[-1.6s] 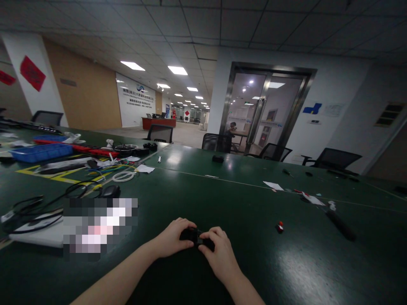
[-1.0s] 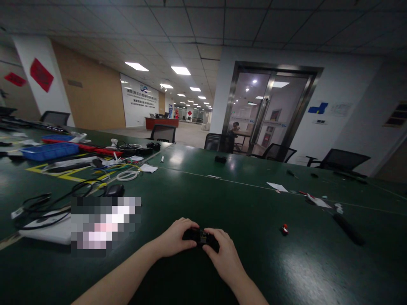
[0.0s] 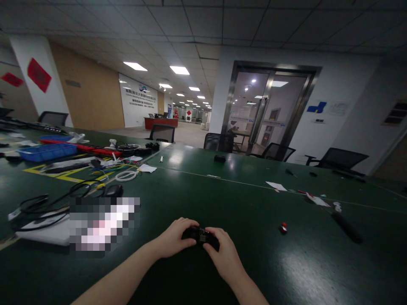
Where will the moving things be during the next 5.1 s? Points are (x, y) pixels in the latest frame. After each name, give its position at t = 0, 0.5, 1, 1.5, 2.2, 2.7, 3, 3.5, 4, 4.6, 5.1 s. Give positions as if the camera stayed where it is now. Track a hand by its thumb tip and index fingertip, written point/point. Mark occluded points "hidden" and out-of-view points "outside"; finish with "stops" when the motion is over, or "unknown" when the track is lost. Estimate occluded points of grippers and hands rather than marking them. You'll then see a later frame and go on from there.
tiny gray metallic insert: (202, 238) (202, 239) (201, 239) (202, 237) (202, 239) (205, 236) (218, 228) (229, 221) (229, 221) (228, 222) (204, 236)
right hand: (208, 245)/(205, 230) (208, 247)/(206, 230) (208, 246)/(205, 231) (209, 246)/(206, 230) (206, 249)/(203, 234) (208, 242)/(204, 233) (220, 235)/(217, 222) (229, 226)/(229, 216) (230, 226)/(229, 216) (229, 227)/(229, 218) (207, 242)/(204, 232)

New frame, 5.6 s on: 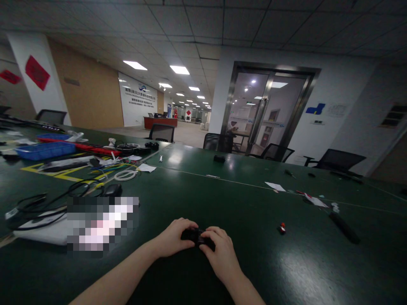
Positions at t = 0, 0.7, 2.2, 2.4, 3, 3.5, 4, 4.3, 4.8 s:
tiny gray metallic insert: (200, 240) (201, 238) (202, 239) (202, 239) (202, 240) (200, 240) (202, 241) (202, 240) (209, 234)
right hand: (204, 245)/(200, 238) (207, 244)/(205, 227) (209, 249)/(207, 229) (209, 249)/(207, 230) (209, 248)/(206, 232) (205, 248)/(202, 238) (204, 247)/(201, 239) (204, 246)/(202, 238) (213, 240)/(209, 230)

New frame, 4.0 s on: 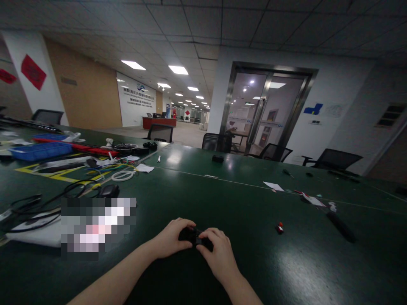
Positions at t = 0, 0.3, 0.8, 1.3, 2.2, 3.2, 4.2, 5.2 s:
tiny gray metallic insert: (198, 241) (199, 240) (206, 234) (216, 227) (223, 222) (219, 224) (201, 232) (198, 239)
right hand: (201, 247)/(198, 239) (201, 246)/(199, 239) (210, 240)/(206, 230) (219, 232)/(216, 222) (225, 228)/(223, 218) (221, 229)/(220, 221) (206, 236)/(203, 229) (202, 244)/(197, 236)

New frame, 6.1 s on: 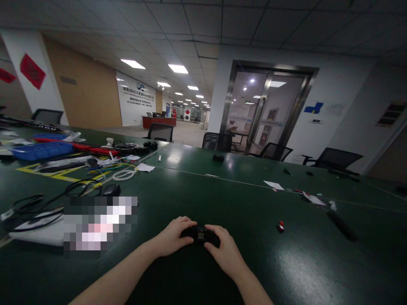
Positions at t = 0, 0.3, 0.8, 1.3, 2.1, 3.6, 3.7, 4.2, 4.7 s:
tiny gray metallic insert: (200, 236) (201, 234) (201, 233) (201, 235) (205, 228) (224, 219) (223, 220) (205, 229) (201, 235)
right hand: (208, 245)/(206, 226) (209, 243)/(207, 227) (209, 242)/(207, 228) (205, 241)/(202, 232) (208, 234)/(206, 227) (226, 221)/(226, 214) (226, 223)/(226, 215) (208, 233)/(206, 227) (203, 241)/(202, 232)

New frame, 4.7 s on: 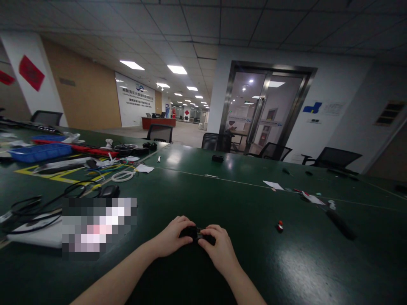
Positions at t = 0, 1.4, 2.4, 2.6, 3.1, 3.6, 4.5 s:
right hand: (202, 241)/(200, 233) (209, 240)/(205, 232) (215, 239)/(207, 230) (216, 239)/(208, 229) (215, 236)/(207, 229) (202, 241)/(200, 232) (206, 236)/(203, 230)

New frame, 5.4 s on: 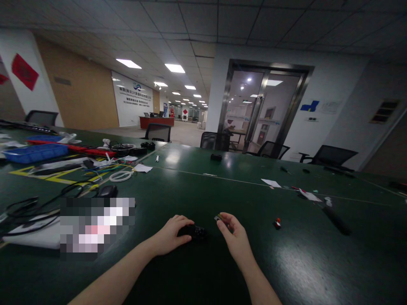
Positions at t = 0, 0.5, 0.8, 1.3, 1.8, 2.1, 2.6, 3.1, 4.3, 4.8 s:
tiny gray metallic insert: (217, 218) (219, 216) (217, 218) (200, 229) (196, 234) (196, 234) (197, 235) (197, 232) stops
right hand: (219, 222)/(218, 214) (222, 221)/(221, 215) (220, 221)/(219, 215) (204, 233)/(202, 226) (199, 238)/(196, 231) (199, 240)/(195, 232) (201, 240)/(197, 229) (205, 242)/(202, 222) (205, 239)/(204, 223) (204, 239)/(202, 226)

